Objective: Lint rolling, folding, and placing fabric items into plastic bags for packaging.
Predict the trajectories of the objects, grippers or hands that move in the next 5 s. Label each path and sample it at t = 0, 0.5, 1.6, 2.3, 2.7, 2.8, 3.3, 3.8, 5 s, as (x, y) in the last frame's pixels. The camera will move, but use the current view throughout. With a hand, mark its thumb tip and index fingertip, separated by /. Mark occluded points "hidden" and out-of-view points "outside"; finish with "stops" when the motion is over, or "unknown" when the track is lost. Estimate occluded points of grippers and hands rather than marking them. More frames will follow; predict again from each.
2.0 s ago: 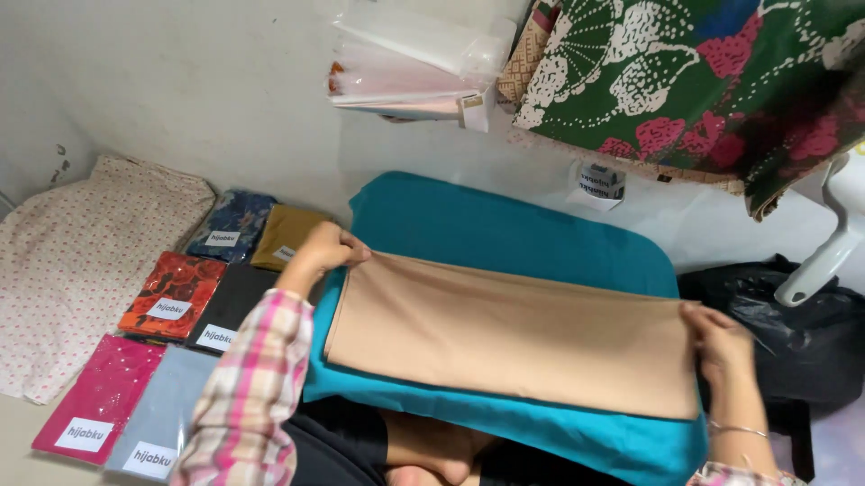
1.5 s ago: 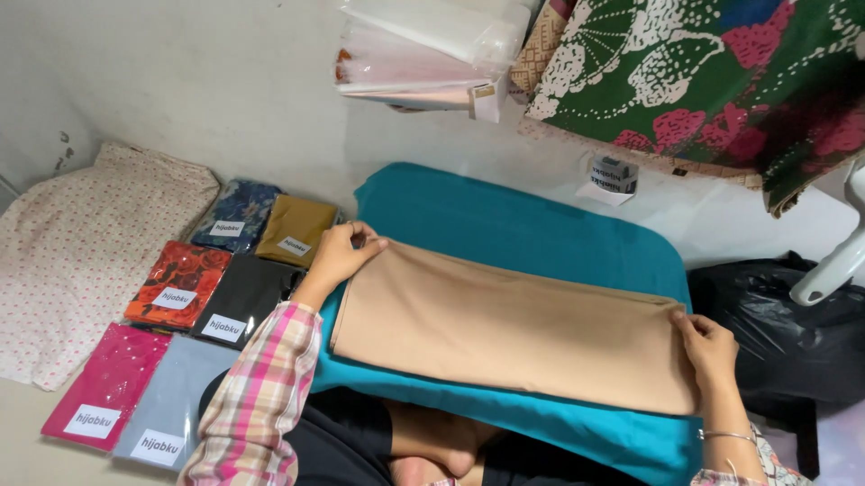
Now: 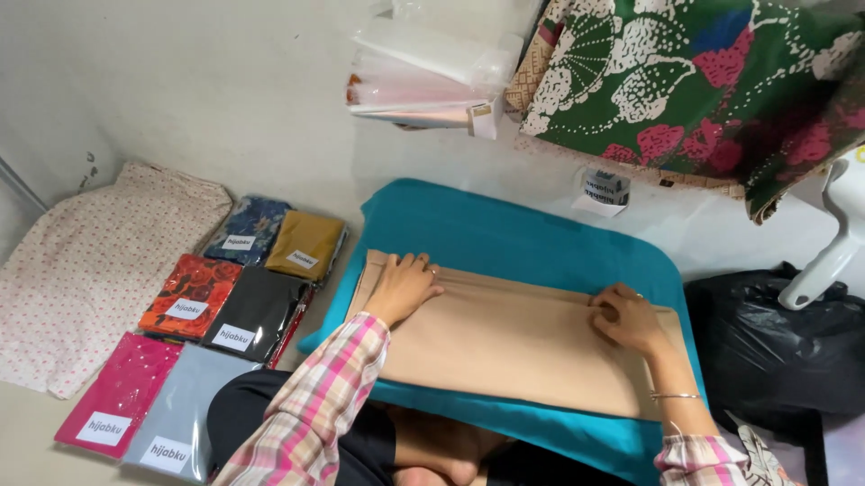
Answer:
beige fabric: (514, 337) (528, 337) (517, 331) (507, 326) (501, 322) (501, 324) (515, 322) stops
white lint roller: (846, 240) (846, 240) (846, 240) (846, 240) (846, 240) (846, 240) (846, 240) (846, 240) (413, 270)
left hand: (438, 290)/(429, 275) (444, 267)/(436, 262) (421, 288)/(417, 261) (395, 280)/(391, 254) (388, 258)/(374, 249) (379, 257)/(367, 251) (459, 310)/(454, 288) (423, 286)/(423, 260) (403, 268)/(392, 237)
right hand: (597, 319)/(593, 305) (656, 316)/(664, 321) (585, 314)/(596, 289) (628, 312)/(644, 295) (627, 313)/(642, 295) (627, 313)/(643, 295) (629, 314)/(649, 296) (831, 275)/(817, 273) (440, 317)/(442, 282)

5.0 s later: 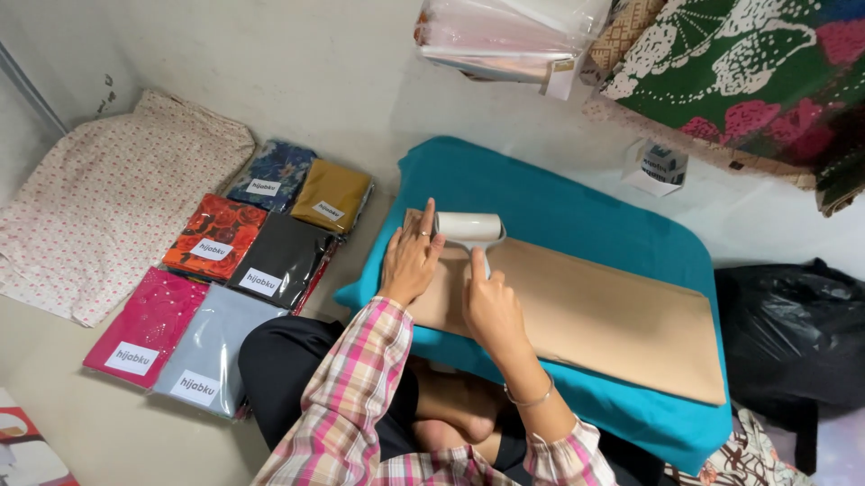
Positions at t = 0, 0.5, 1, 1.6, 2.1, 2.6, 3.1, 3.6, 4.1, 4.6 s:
white lint roller: (472, 239) (564, 262) (614, 292) (688, 314) (699, 370) (624, 330) (563, 281) (612, 276) (675, 332) (702, 382)
left hand: (442, 235)/(431, 201) (461, 259)/(457, 227) (458, 260)/(451, 225) (456, 259)/(452, 223) (457, 259)/(451, 223) (455, 259)/(449, 223) (454, 258)/(449, 223) (455, 260)/(449, 224) (457, 257)/(451, 223) (451, 254)/(447, 222)
right hand: (474, 290)/(480, 254) (551, 308)/(568, 279) (600, 339)/(618, 309) (670, 358)/(689, 333) (685, 423)/(703, 394) (625, 395)/(628, 351) (547, 337)/(560, 301) (594, 326)/(610, 296) (660, 374)/(673, 350) (682, 429)/(704, 399)

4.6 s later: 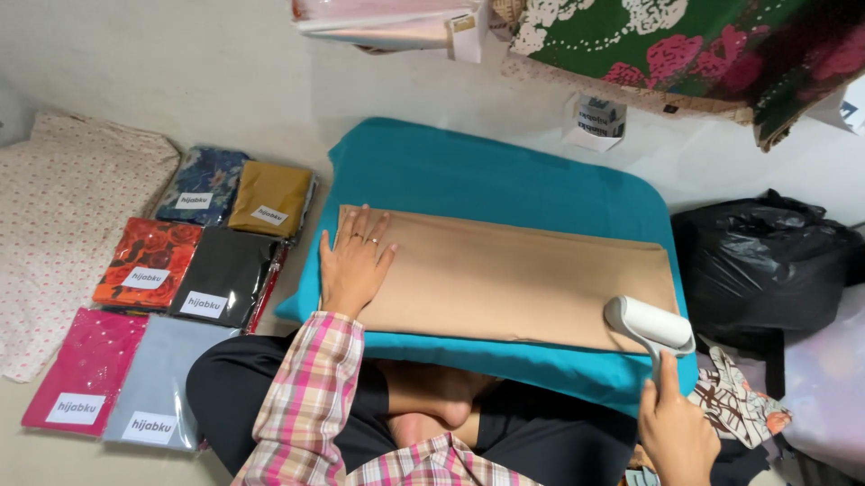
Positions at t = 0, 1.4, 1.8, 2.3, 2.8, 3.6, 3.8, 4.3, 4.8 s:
white lint roller: (654, 336) (460, 275) (531, 317) (628, 268) (680, 255) (626, 314) (652, 260) (669, 300) (541, 274)
left hand: (392, 247)/(383, 214) (415, 259)/(408, 221) stops
right hand: (649, 381)/(668, 348) (481, 323)/(487, 284) (550, 369)/(558, 325) (620, 312)/(631, 280) (662, 295)/(672, 262) (636, 366)/(639, 327) (646, 303)/(655, 270) (660, 342)/(670, 311) (554, 318)/(552, 279)

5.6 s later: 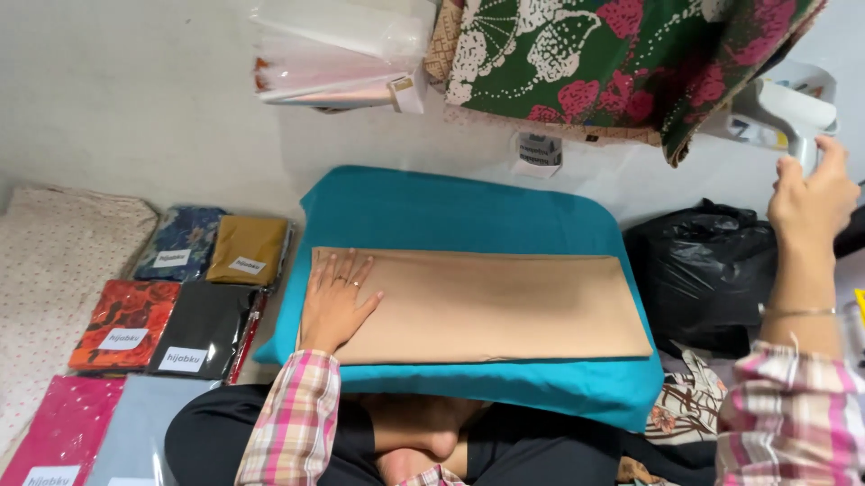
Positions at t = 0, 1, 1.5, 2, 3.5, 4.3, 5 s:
beige fabric: (473, 306) (473, 306) (474, 303) (383, 284) (394, 285) (468, 252) (427, 284)
white lint roller: (792, 124) (683, 218) stops
left hand: (380, 294)/(368, 258) (479, 255)/(476, 243) (496, 287)/(483, 264) (441, 244)/(468, 253) (346, 285)/(311, 275) (424, 211)/(435, 194) (395, 352)/(408, 333)
right hand: (791, 162)/(818, 142) (709, 258)/(693, 253) (633, 321)/(642, 326) (474, 266)/(460, 243) (406, 302)/(409, 265) (532, 199)/(524, 178) (466, 355)/(452, 323)

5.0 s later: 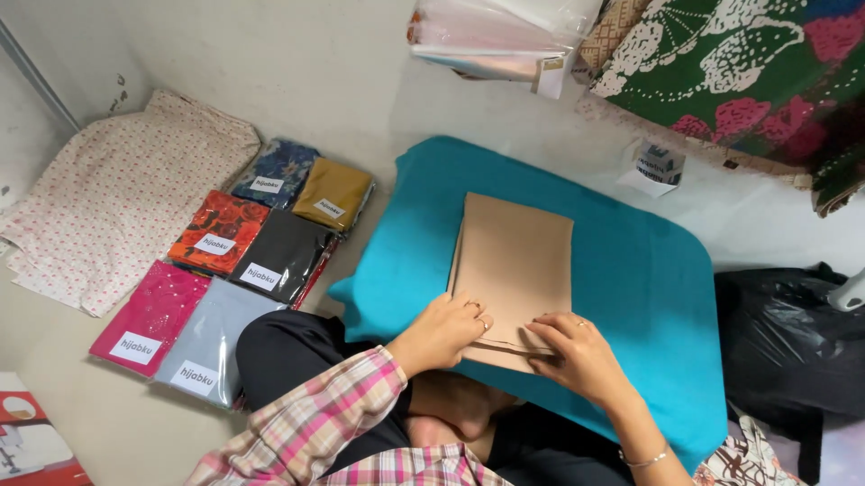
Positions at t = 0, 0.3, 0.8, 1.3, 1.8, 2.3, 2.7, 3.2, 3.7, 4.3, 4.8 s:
beige fabric: (512, 281) (513, 280) (514, 292) (513, 290) (513, 290) (514, 282) (528, 247) (530, 245) (520, 247) (594, 288) (595, 318)
left hand: (465, 337)/(483, 324) (468, 309)/(473, 304) (473, 360)/(461, 335) (514, 252)/(513, 228) (495, 249)/(503, 228) (450, 309)/(475, 305) (477, 254)/(483, 253) (490, 216)/(477, 220) (497, 223)/(490, 199) (570, 252)/(556, 238) (584, 330)/(580, 303)
right hand: (534, 362)/(529, 327) (550, 342)/(536, 316) (565, 341)/(566, 314) (566, 232)/(574, 218) (512, 297)/(511, 264) (567, 321)/(546, 301) (574, 283)/(564, 272) (569, 235)/(576, 239) (547, 219)/(562, 217) (645, 265)/(654, 261) (582, 307)/(585, 275)

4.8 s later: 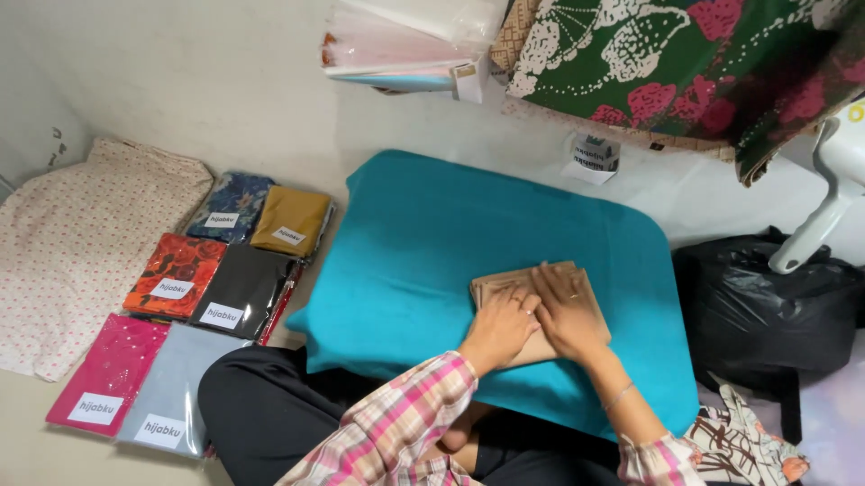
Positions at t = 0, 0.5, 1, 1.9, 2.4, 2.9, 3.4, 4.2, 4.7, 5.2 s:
beige fabric: (541, 315) (541, 315) (541, 315) (541, 315) (597, 270) (533, 312) (533, 312) (533, 312) (534, 314) (578, 311)
white lint roller: (838, 196) (838, 196) (815, 224) (564, 301) (716, 286) (574, 330) (559, 341) (560, 330) (768, 280) outside
left hand: (538, 328)/(531, 303) (510, 289)/(511, 278) (502, 286)/(495, 283) (500, 287)/(496, 273) (602, 272)/(611, 249) (513, 359)/(515, 357) (503, 358)/(509, 355) (502, 355)/(505, 356) (502, 350)/(513, 340) (580, 272)/(593, 256)
right hand: (535, 306)/(534, 274) (809, 260)/(829, 249) (768, 287)/(822, 254) (576, 350)/(586, 314) (713, 349)/(734, 314) (603, 384)/(607, 342) (579, 388)/(581, 347) (582, 384)/(584, 342) (761, 340)/(797, 307) (842, 213)/outside

